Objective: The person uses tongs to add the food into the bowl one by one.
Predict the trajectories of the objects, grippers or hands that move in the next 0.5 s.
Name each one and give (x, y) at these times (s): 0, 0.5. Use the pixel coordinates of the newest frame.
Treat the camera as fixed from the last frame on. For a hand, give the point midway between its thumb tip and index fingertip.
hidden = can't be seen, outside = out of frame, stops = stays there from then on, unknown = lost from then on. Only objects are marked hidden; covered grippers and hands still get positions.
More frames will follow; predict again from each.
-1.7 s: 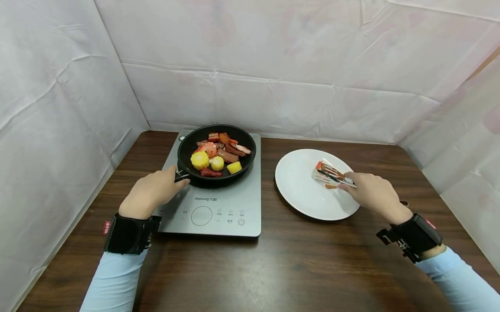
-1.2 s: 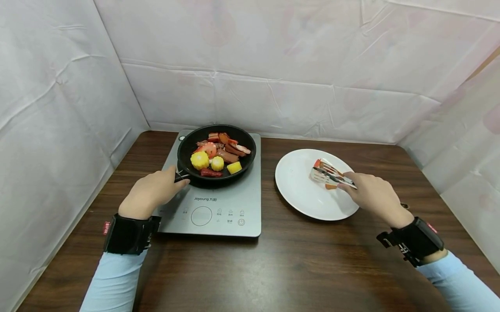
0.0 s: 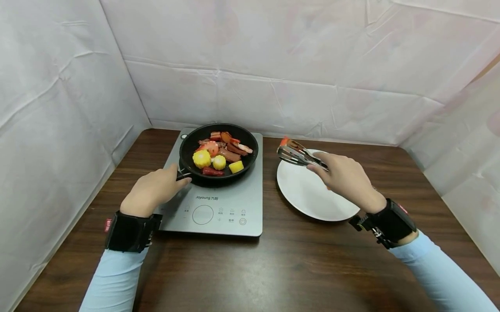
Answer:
metal tongs: (302, 156) (257, 140)
orange-red shrimp: (285, 145) (239, 129)
right hand: (311, 162) (263, 147)

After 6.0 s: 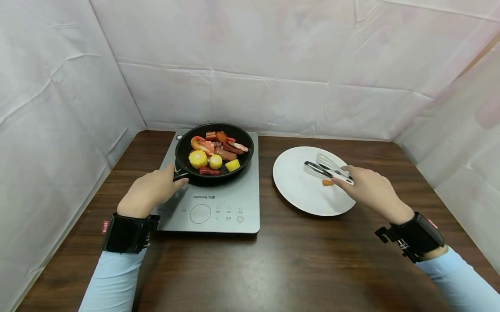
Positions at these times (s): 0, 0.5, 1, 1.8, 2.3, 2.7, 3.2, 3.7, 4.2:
metal tongs: (330, 171) (342, 180) (346, 184) (346, 180) (325, 171) (297, 158) (259, 148) (241, 152) (242, 151)
small orange-brown food piece: (327, 182) (327, 182) (332, 177) (332, 171) (311, 162) (284, 148) (245, 140) (230, 146) (227, 153)
right hand: (336, 175) (349, 187) (353, 192) (353, 187) (334, 177) (305, 164) (264, 153) (246, 154) (248, 155)

